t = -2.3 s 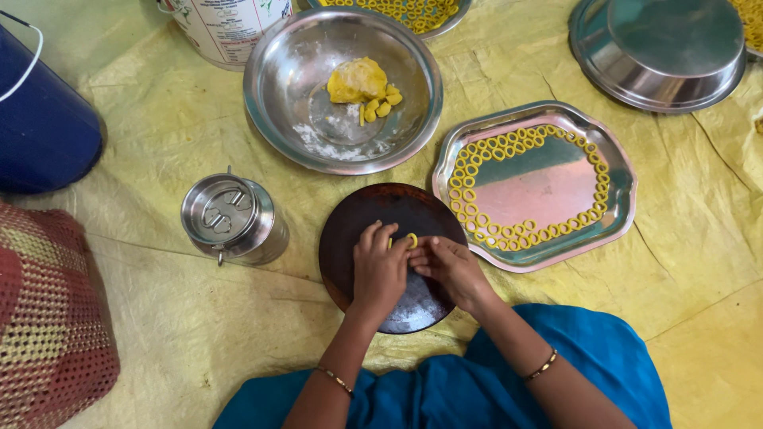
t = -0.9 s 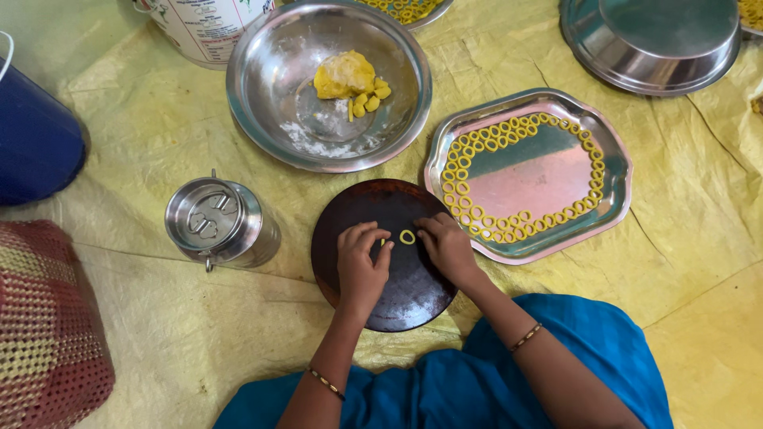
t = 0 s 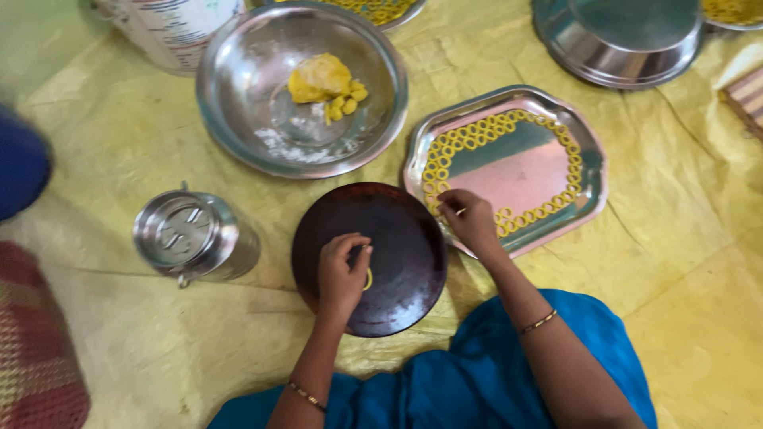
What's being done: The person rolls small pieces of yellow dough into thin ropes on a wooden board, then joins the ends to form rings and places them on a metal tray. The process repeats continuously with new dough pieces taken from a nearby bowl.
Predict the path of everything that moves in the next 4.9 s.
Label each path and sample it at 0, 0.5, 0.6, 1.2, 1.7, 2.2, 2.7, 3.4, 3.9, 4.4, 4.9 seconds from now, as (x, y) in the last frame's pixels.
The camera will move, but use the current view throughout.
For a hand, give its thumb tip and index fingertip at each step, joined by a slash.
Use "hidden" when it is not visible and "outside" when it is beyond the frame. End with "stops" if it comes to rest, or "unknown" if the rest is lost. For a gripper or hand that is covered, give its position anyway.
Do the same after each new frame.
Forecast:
small yellow dough ring: (460, 212) (524, 206) (521, 207) (521, 206) hidden hidden hidden hidden hidden hidden hidden
long yellow dough rope: (368, 280) (366, 277) (366, 277) (366, 278) (369, 269) (372, 266) (377, 264) (391, 265) (385, 255) (371, 257) (366, 275)
left hand: (369, 249)/(367, 242) (361, 253)/(361, 244) (359, 252)/(359, 245) (362, 254)/(363, 247) (339, 237)/(344, 236) (336, 230)/(329, 216) (365, 240)/(367, 231) (380, 278)/(371, 250) (358, 261)/(361, 257) (338, 237)/(331, 226) (339, 231)/(331, 221)
right hand: (442, 206)/(442, 198) (524, 198)/(526, 192) (521, 201)/(522, 194) (521, 203)/(516, 196) (458, 198)/(453, 185) (377, 245)/(365, 238) (397, 247)/(388, 240) (413, 253)/(413, 248) (410, 250)/(408, 241) (381, 224)/(380, 190) (356, 263)/(350, 220)

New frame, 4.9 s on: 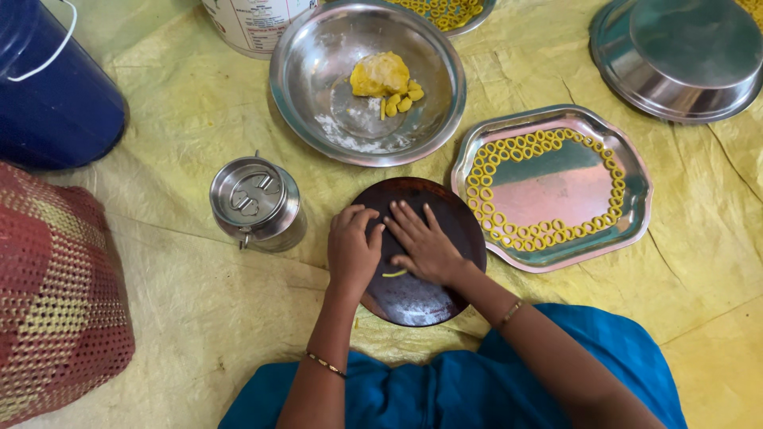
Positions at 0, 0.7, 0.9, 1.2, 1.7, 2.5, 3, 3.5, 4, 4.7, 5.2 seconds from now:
long yellow dough rope: (397, 273) (397, 260) (398, 247) (392, 268) (392, 269) (410, 270) (397, 244) (425, 275) (389, 251) (406, 244) (407, 244)
right hand: (389, 260)/(388, 217) (387, 235)/(394, 192) (381, 213)/(389, 174) (390, 258)/(393, 214) (389, 254)/(397, 210) (375, 290)/(380, 240) (359, 219)/(366, 179) (366, 308)/(364, 259) (384, 233)/(389, 191) (434, 261)/(440, 229) (428, 267)/(434, 233)

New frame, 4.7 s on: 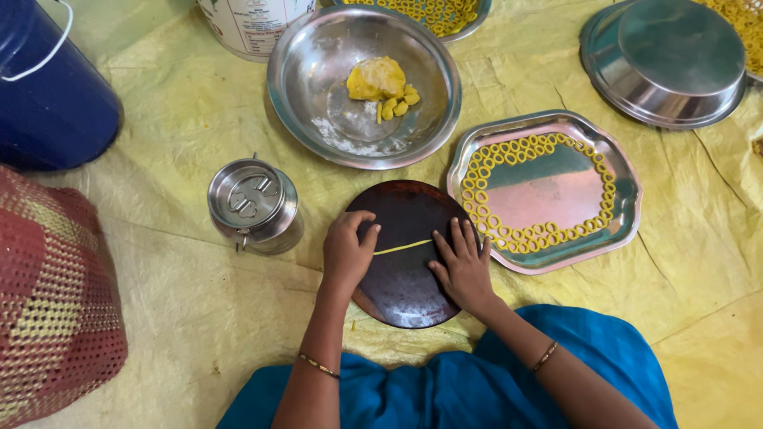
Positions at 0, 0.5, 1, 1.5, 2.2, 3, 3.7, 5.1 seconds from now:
long yellow dough rope: (403, 247) (404, 247) (404, 246) (404, 246) (404, 255) (406, 265) (406, 265) (398, 248)
right hand: (431, 263)/(437, 232) (425, 269)/(431, 236) (421, 274)/(428, 241) (419, 274)/(427, 241) (422, 288)/(427, 249) (428, 308)/(429, 265) (423, 303)/(424, 261) (393, 268)/(398, 229)

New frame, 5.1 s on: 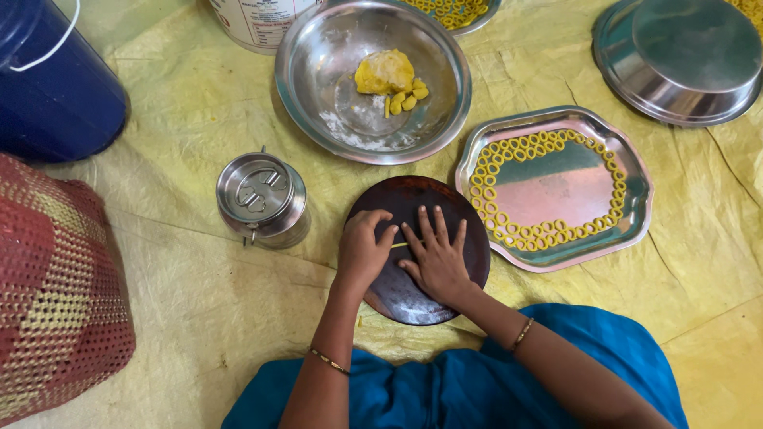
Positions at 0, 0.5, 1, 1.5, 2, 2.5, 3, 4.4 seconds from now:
long yellow dough rope: (404, 244) (410, 256) (417, 247) (426, 248) (432, 237) (426, 234) (429, 238) (430, 253)
left hand: (394, 227)/(388, 217) (396, 228)/(389, 218) (398, 232)/(391, 223) (413, 254)/(407, 236) (419, 249)/(414, 246) (412, 235)/(417, 238) (423, 241)/(426, 240) (423, 248)/(426, 253)
right hand: (399, 264)/(404, 225) (411, 286)/(415, 245) (445, 255)/(443, 237) (441, 248)/(442, 240) (454, 235)/(451, 227) (446, 244)/(445, 237) (438, 248)/(439, 228) (436, 256)/(427, 242)

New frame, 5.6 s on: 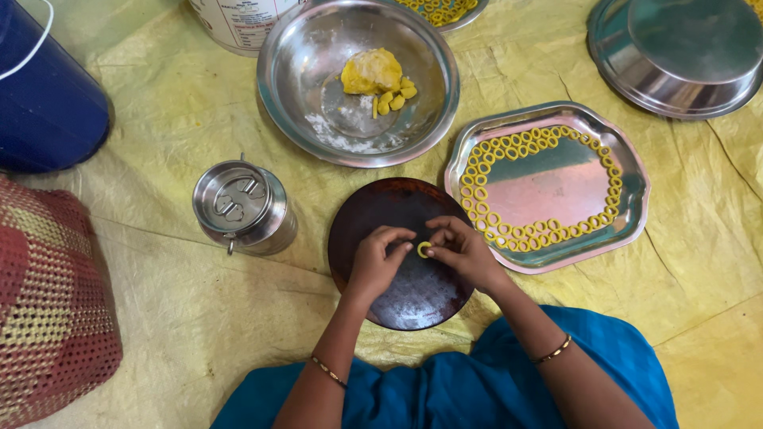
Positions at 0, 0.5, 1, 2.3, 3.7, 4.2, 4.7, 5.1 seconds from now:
long yellow dough rope: (424, 249) (423, 253) (422, 247) (412, 239) (402, 233) (396, 234) (413, 233) (422, 235)
left hand: (412, 245)/(414, 233) (423, 252)/(425, 238) (422, 253)/(419, 250) (406, 238)/(410, 239) (386, 224)/(401, 230) (384, 221)/(397, 225) (401, 226)/(409, 234) (413, 235)/(419, 239)
right hand: (430, 253)/(428, 226) (433, 243)/(426, 223) (430, 251)/(428, 225) (438, 237)/(440, 216) (416, 268)/(417, 251) (416, 267)/(416, 250) (426, 243)/(428, 227) (422, 245)/(423, 239)

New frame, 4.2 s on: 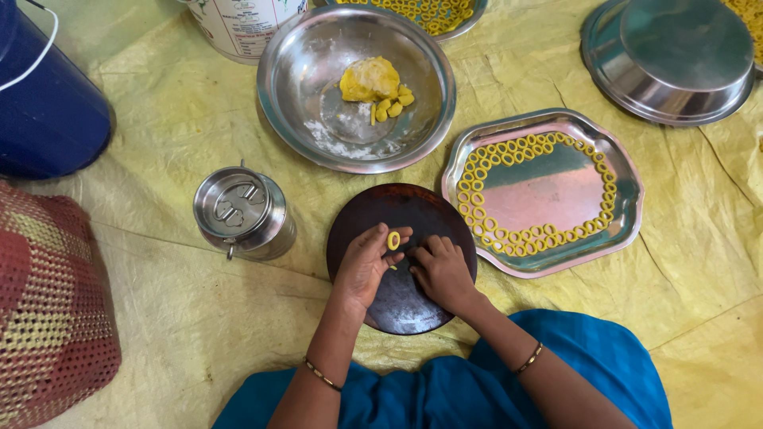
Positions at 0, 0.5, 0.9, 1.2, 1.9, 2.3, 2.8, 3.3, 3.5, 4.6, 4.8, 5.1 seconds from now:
long yellow dough rope: (393, 240) (410, 238) (419, 240) (419, 242) (571, 224) (564, 224) hidden hidden hidden hidden hidden hidden
small oblong yellow dough piece: (373, 114) (373, 114) (373, 114) (373, 114) (373, 114) (373, 114) (373, 114) (373, 114) (373, 114) (384, 165) (386, 258) (391, 257)
left hand: (382, 226)/(394, 230) (398, 231)/(406, 239) (410, 240)/(416, 244) (420, 248)/(409, 251) (400, 249)/(399, 245) (398, 250)/(397, 245) (374, 233)/(375, 230) (369, 223)/(371, 221) (371, 221)/(374, 219) (360, 222)/(366, 218) (356, 213)/(361, 211) (350, 206)/(355, 205)
right hand: (413, 272)/(414, 255) (423, 248)/(426, 232) (419, 250)/(420, 243) (425, 246)/(424, 241) (566, 218)/(575, 212) (556, 218)/(562, 213) (559, 209)/(566, 197) (385, 274)/(384, 258) (392, 217)/(394, 205) (390, 169)/(393, 165) (392, 265)/(389, 254) (386, 241)/(390, 216)

